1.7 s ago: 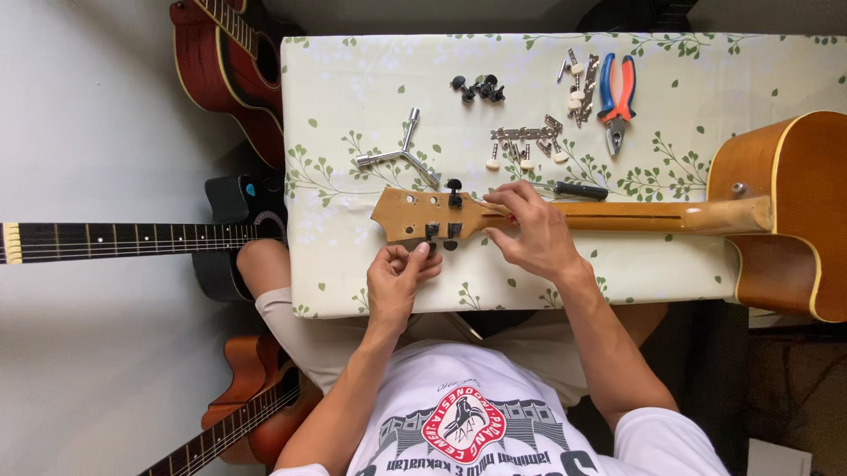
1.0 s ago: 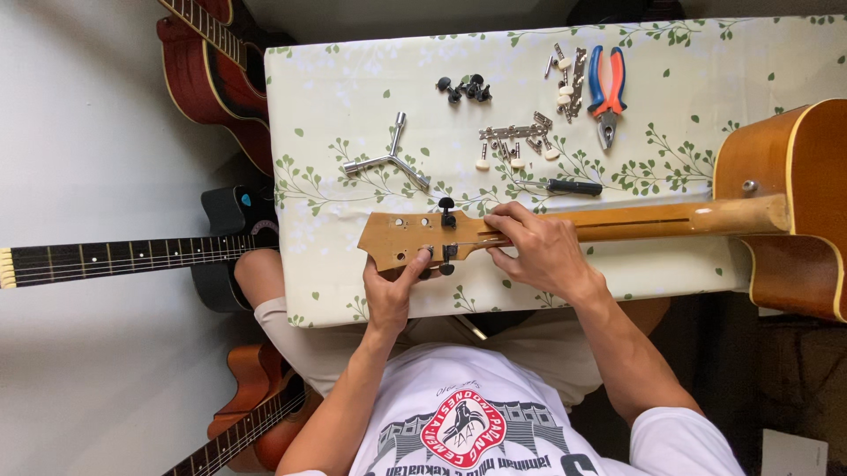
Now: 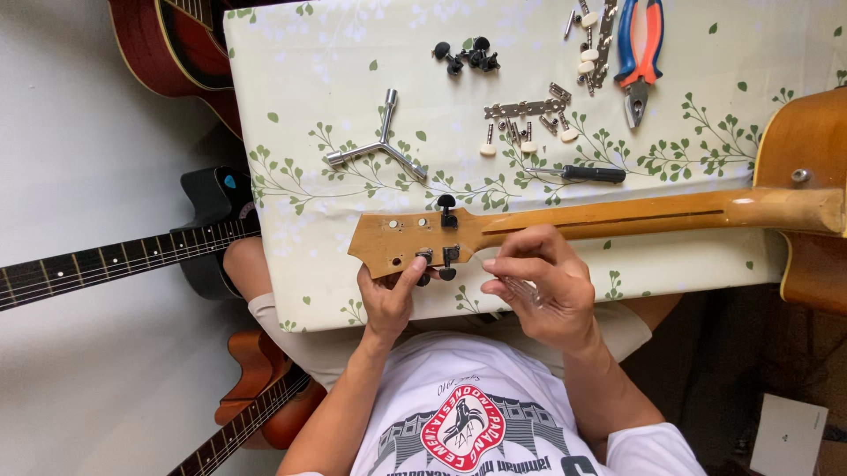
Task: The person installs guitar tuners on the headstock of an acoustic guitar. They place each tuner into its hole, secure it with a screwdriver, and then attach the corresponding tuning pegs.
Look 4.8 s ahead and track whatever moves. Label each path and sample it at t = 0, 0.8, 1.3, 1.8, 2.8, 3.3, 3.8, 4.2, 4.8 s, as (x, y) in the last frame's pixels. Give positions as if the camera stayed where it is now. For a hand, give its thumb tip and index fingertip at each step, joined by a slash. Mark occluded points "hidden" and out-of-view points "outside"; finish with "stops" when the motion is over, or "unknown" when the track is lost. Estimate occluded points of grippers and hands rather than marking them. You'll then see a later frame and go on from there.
small clear and red screwdriver: (516, 284) (472, 268) (443, 272) (438, 277) (436, 279) (440, 281) hidden hidden hidden
right hand: (484, 278)/(485, 265) (454, 267)/(467, 260) (447, 289)/(440, 287) (444, 289)/(438, 284) (446, 276)/(431, 271) (446, 282)/(435, 277) (432, 278)/(429, 260) (431, 270)/(458, 255) (451, 275)/(452, 287)

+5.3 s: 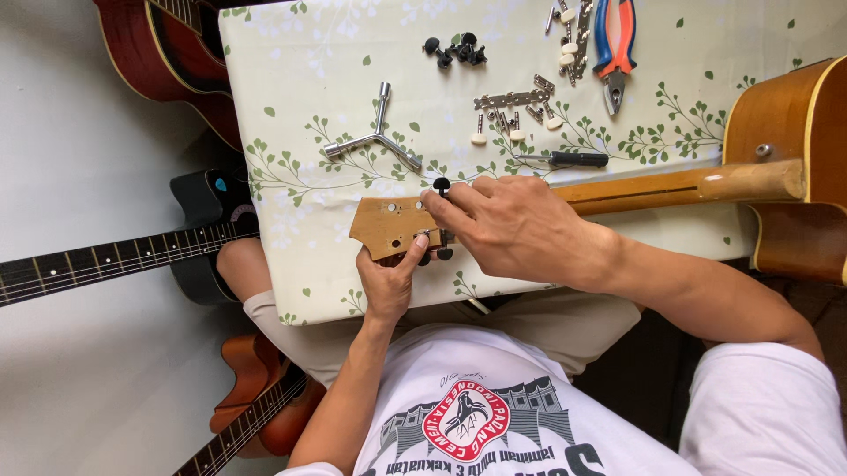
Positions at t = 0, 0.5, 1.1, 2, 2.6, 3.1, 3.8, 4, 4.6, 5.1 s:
small clear and red screwdriver: hidden hidden hidden (471, 231) (454, 237) (451, 234) (434, 252) (448, 234) (430, 241) (426, 243)
right hand: (452, 219)/(429, 199) (455, 239)/(441, 253) (448, 252)/(456, 249) (482, 232)/(473, 223) (453, 231)/(463, 228) (468, 239)/(476, 235) (454, 259)/(454, 262) (460, 230)/(464, 232) (455, 244)/(446, 240) (463, 249)/(445, 248)

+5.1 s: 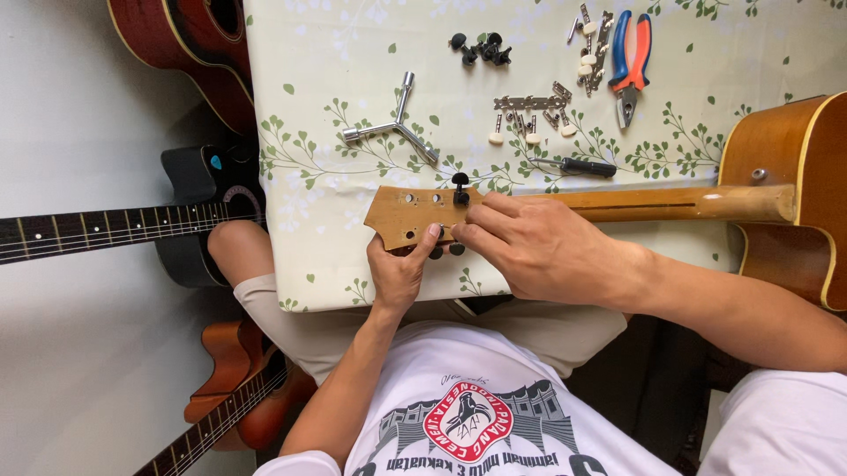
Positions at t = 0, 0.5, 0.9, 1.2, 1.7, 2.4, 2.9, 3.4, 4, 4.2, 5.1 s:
honey-brown acoustic guitar: (695, 202) (695, 205) (693, 207) (695, 205) (696, 206) (685, 192) (674, 176) (680, 169) (692, 169) (693, 168) (709, 185)
small clear and red screwdriver: (450, 229) (455, 231) (460, 230) (468, 229) (470, 224) (481, 219) (449, 202) (497, 202) (488, 214) (486, 212) (488, 203)
black guitar tuner: (437, 242) (437, 243) (435, 243) (436, 244) (436, 244) (435, 238) (432, 224) (437, 227) (440, 225) stops
left hand: (443, 226)/(425, 219) (438, 224)/(419, 216) (441, 227)/(424, 220) (440, 225)/(423, 220) (441, 227)/(424, 222) (447, 232)/(426, 219) (431, 220)/(409, 211) (434, 220)/(410, 209) (439, 220)/(415, 206) (442, 214)/(417, 203) (422, 207)/(397, 240)
right hand: (487, 237)/(468, 235) (470, 249)/(484, 238) (468, 238)/(492, 231) (475, 237)/(496, 229) (478, 223)/(496, 218) (495, 218)/(509, 211) (461, 210)/(453, 202) (504, 209)/(526, 182) (492, 226)/(503, 217) (486, 235)/(505, 217) (489, 205)/(497, 190)

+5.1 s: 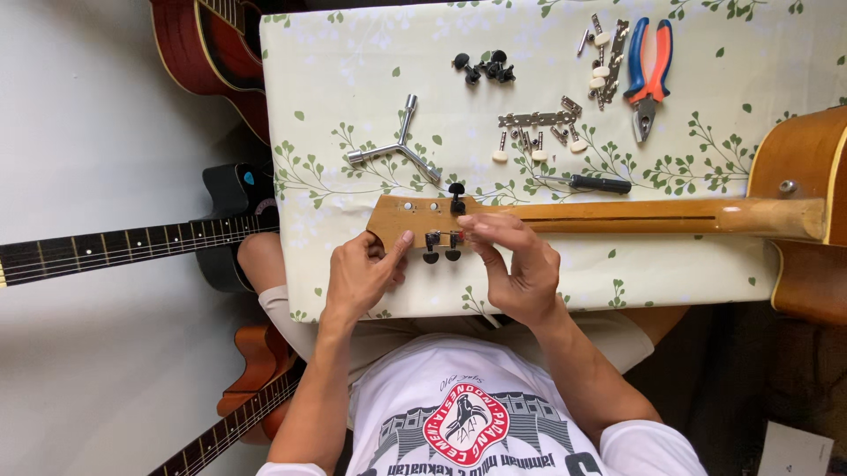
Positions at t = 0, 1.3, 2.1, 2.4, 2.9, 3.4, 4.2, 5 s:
honey-brown acoustic guitar: (715, 216) (721, 215) (735, 208) (729, 205) (717, 198) (717, 200) (725, 204) (718, 215)
small clear and red screwdriver: (464, 237) (455, 242) (465, 284) (454, 285) (450, 284) (455, 286) (519, 246) (511, 235)
left hand: (415, 232)/(393, 264) (440, 239)/(435, 235) (402, 225)/(401, 222) (401, 233)/(399, 231) (400, 238)/(397, 235) (401, 238)/(398, 235) (441, 231)/(446, 225) (439, 236)/(447, 237)
right hand: (468, 238)/(471, 225) (462, 246)/(452, 244) (441, 263)/(449, 242) (434, 262)/(437, 250) (433, 262)/(434, 251) (434, 266)/(437, 254) (543, 252)/(545, 231) (534, 241)/(540, 221)

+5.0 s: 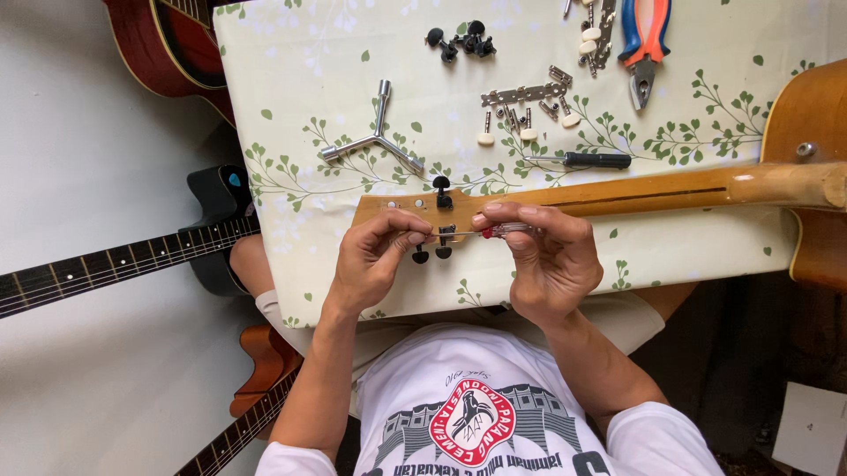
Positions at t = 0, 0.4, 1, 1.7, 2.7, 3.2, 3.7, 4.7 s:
honey-brown acoustic guitar: (727, 185) (727, 185) (727, 185) (727, 185) (716, 197) (724, 202) (721, 209) (720, 215)
small clear and red screwdriver: (491, 231) (488, 234) (441, 225) (427, 233) (425, 253) (423, 268) (429, 262) hidden
left hand: (421, 233)/(430, 233) (426, 237)/(433, 233) (421, 232)/(426, 216) (422, 224)/(427, 213) (390, 256)/(387, 232) (419, 245)/(384, 227) (422, 246)/(387, 233) (423, 250)/(388, 239)
right hand: (516, 237)/(522, 215) (511, 240)/(517, 221) (444, 222)/(443, 206) (425, 228)/(422, 216) (427, 262)/(414, 249) (443, 271)/(419, 283) (424, 264)/(438, 261) (443, 259)/(444, 243)

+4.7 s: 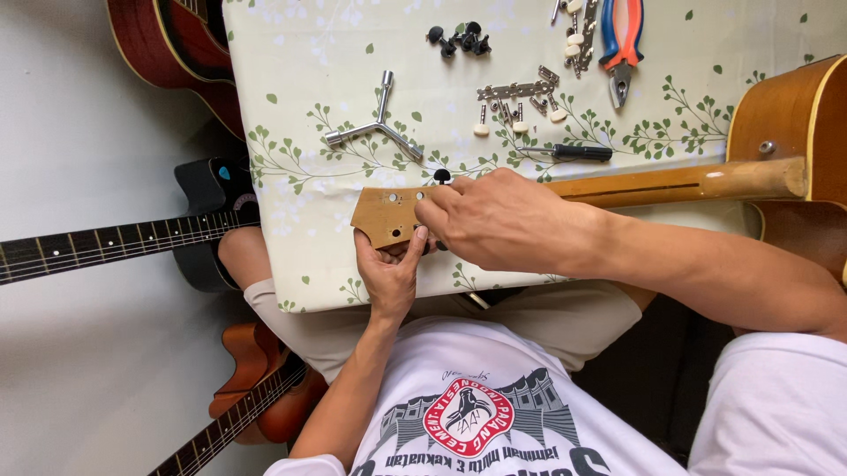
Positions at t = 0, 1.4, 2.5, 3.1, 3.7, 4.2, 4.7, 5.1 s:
honey-brown acoustic guitar: (697, 182) (692, 189) (661, 181) (669, 188) (663, 185) (674, 181) (661, 175) (677, 183)
black guitar tuner: (423, 239) (418, 242) (406, 232) (406, 240) (407, 237) stops
right hand: (450, 226)/(449, 213) (444, 235)/(454, 211) (482, 230)/(460, 216) (464, 219)/(456, 217) (472, 233)/(458, 233) (476, 225)/(455, 215) (478, 229)/(466, 224) (472, 226)/(476, 224)

